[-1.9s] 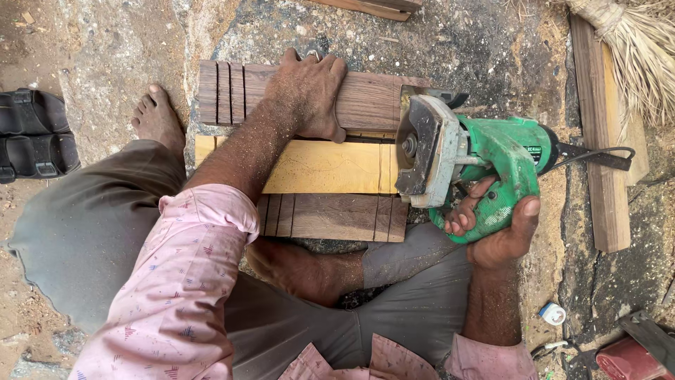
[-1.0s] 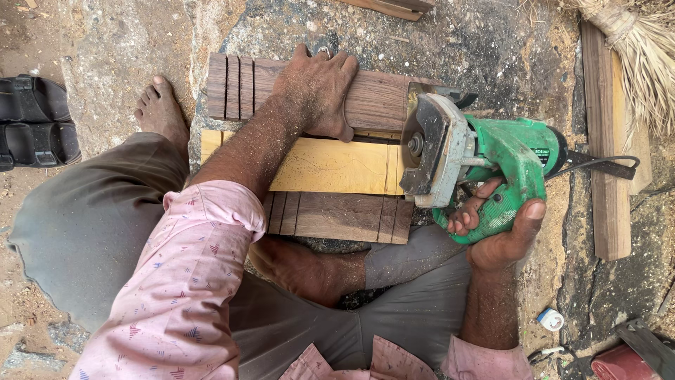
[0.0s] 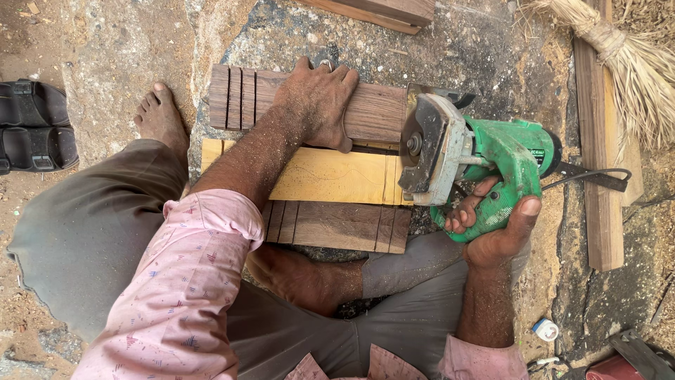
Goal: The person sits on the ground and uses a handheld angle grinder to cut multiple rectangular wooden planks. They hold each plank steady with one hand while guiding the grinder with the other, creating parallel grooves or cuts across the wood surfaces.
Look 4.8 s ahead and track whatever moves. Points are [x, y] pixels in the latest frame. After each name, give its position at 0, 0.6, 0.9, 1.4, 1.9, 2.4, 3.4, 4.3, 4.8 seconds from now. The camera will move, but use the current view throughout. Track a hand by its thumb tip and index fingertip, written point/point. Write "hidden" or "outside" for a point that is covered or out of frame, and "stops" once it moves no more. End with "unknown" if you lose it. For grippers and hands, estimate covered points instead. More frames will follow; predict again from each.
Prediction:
green handheld power cutter: [483, 157] [480, 143] [480, 133] [476, 101] [500, 166] [495, 164] [518, 167] [510, 72] [503, 143]
right hand: [544, 205]/[482, 195] [541, 187]/[482, 178] [542, 174]/[481, 170] [537, 126]/[477, 134] [588, 212]/[510, 198] [556, 215]/[494, 197] [606, 210]/[530, 187] [563, 93]/[508, 85] [599, 146]/[576, 123]

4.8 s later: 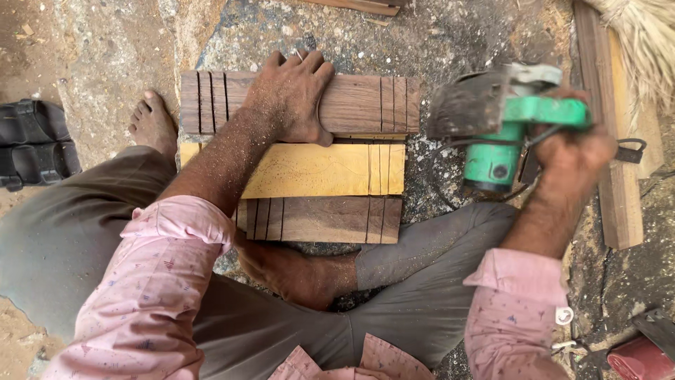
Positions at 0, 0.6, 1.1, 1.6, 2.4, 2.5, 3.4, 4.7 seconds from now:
green handheld power cutter: [501, 121] [475, 140] [487, 132] [486, 133] [472, 155] [473, 155] [520, 136] [456, 174]
dark brown wooden plank: [301, 103] [304, 210] [301, 216] [299, 210] [296, 228] stops
dark brown wooden plank: outside outside outside outside outside outside [308, 112] [285, 127]
left hand: [324, 144]/[321, 72] [333, 211]/[351, 194] [326, 236]/[337, 183] [313, 231]/[333, 208] [292, 20]/outside [286, 28]/outside [306, 152]/[295, 80] [311, 152]/[305, 80]
right hand: [605, 115]/[577, 92] [544, 149]/[540, 148] [556, 139]/[554, 139] [556, 142]/[554, 142] [543, 166]/[540, 164] [545, 163]/[540, 163] [632, 134]/[579, 107] [531, 221]/[468, 213]

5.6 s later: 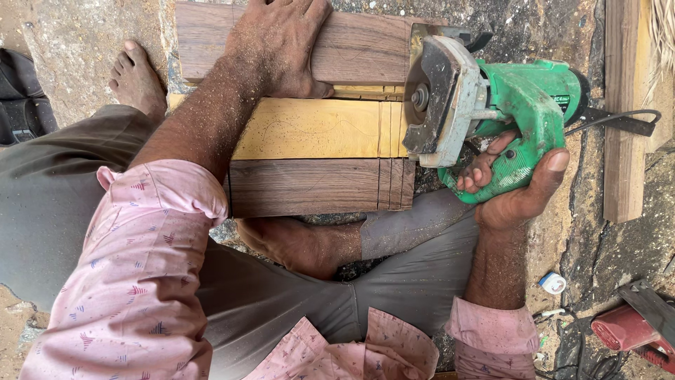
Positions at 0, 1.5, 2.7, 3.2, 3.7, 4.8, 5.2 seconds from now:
green handheld power cutter: [494, 110] [495, 79] [515, 0] [507, 117] [515, 44] [519, 79] outside
left hand: [324, 97]/[321, 8] [321, 97]/[314, 15] [320, 98]/[308, 11] [321, 101]/[311, 14] [322, 100]/[311, 14] [319, 100]/[308, 16] [320, 103]/[304, 13]
right hand: [573, 164]/[498, 157] [579, 120]/[498, 124] outside/[523, 7] [575, 163]/[506, 151] [583, 73]/[512, 77] [595, 113]/[522, 110] outside

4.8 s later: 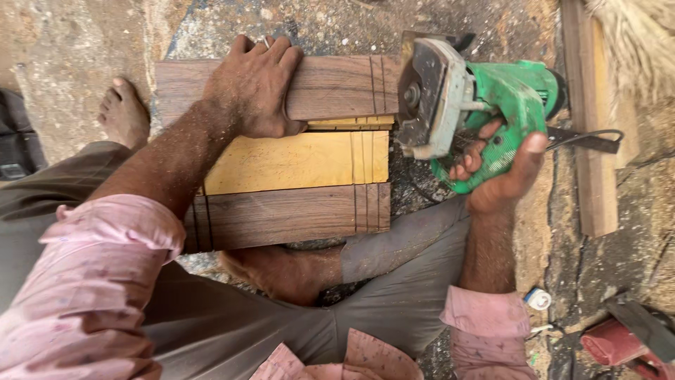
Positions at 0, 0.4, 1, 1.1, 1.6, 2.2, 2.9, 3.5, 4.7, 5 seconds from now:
green handheld power cutter: [480, 108] [478, 7] [481, 135] [479, 137] [472, 137] [569, 142] [472, 149] [470, 142] [468, 126] [466, 114]
dark brown wooden plank: [285, 90] [284, 86] [297, 76] [292, 93] [288, 174] [305, 93] [294, 96] stops
left hand: [301, 130]/[288, 55] [302, 132]/[284, 53] [315, 124]/[251, 52] [320, 140]/[235, 69] [266, 171]/[327, 139] [312, 130]/[297, 49] [331, 134]/[308, 61] [328, 132]/[309, 60] [329, 132]/[309, 65] [329, 133]/[306, 66]
right hand: [547, 138]/[487, 135] outside/[487, 7] [552, 138]/[550, 127] [550, 144]/[549, 133] [538, 152]/[536, 141] [652, 178]/[585, 178] [553, 189]/[482, 186] [550, 189]/[483, 187] [546, 168]/[481, 168] [538, 152]/[475, 151]

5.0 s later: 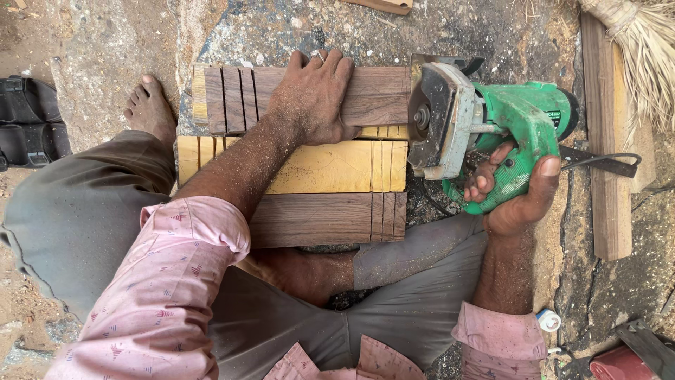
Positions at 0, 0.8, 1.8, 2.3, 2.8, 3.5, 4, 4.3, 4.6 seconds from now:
green handheld power cutter: [491, 126] [486, 97] [504, 155] [499, 119] [524, 70] [513, 120] [528, 37] [518, 127] [512, 144]
dark brown wooden plank: [325, 97] [323, 98] [318, 96] [316, 99] [318, 96] [316, 98] [320, 95] [316, 23] [286, 16]
left hand: [353, 135]/[337, 68] [352, 133]/[335, 69] [351, 138]/[336, 66] [348, 137]/[335, 68] [350, 135]/[334, 64] [346, 136]/[333, 66] [349, 135]/[336, 59] [334, 77]/outside [317, 67]/outside
right hand: [561, 166]/[496, 162] [558, 122]/[494, 128] [581, 193]/[512, 186] [560, 151]/[502, 148] [601, 93]/[526, 95] [579, 152]/[518, 147] [653, 25]/[576, 23] [604, 145]/[585, 118] [580, 160]/[581, 142]

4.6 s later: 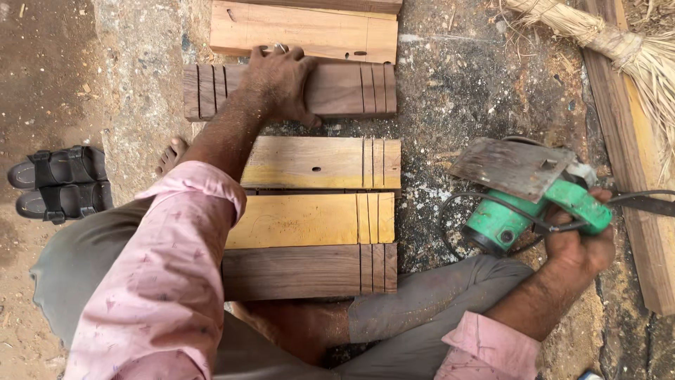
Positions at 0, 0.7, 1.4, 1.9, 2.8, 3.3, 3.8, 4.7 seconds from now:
green handheld power cutter: [527, 192] [520, 178] [522, 176] [536, 169] [456, 229] [453, 210] [456, 206] [448, 192]
dark brown wooden plank: [290, 91] [310, 107] stops
pale wooden plank with dark knots: [304, 32] [319, 11] [320, 13] [310, 151] [275, 166] [275, 164] [275, 163] [271, 159]
left hand: [316, 133]/[311, 61] [328, 72]/[312, 0] [333, 66]/outside [333, 188]/[331, 116] [343, 190]/[330, 121] stops
right hand: [606, 208]/[604, 190] [598, 197]/[598, 193] [601, 198]/[602, 195] [643, 186]/[570, 180] [536, 268]/[468, 248] [526, 257]/[469, 249] [528, 253]/[471, 244] [516, 235]/[464, 230]

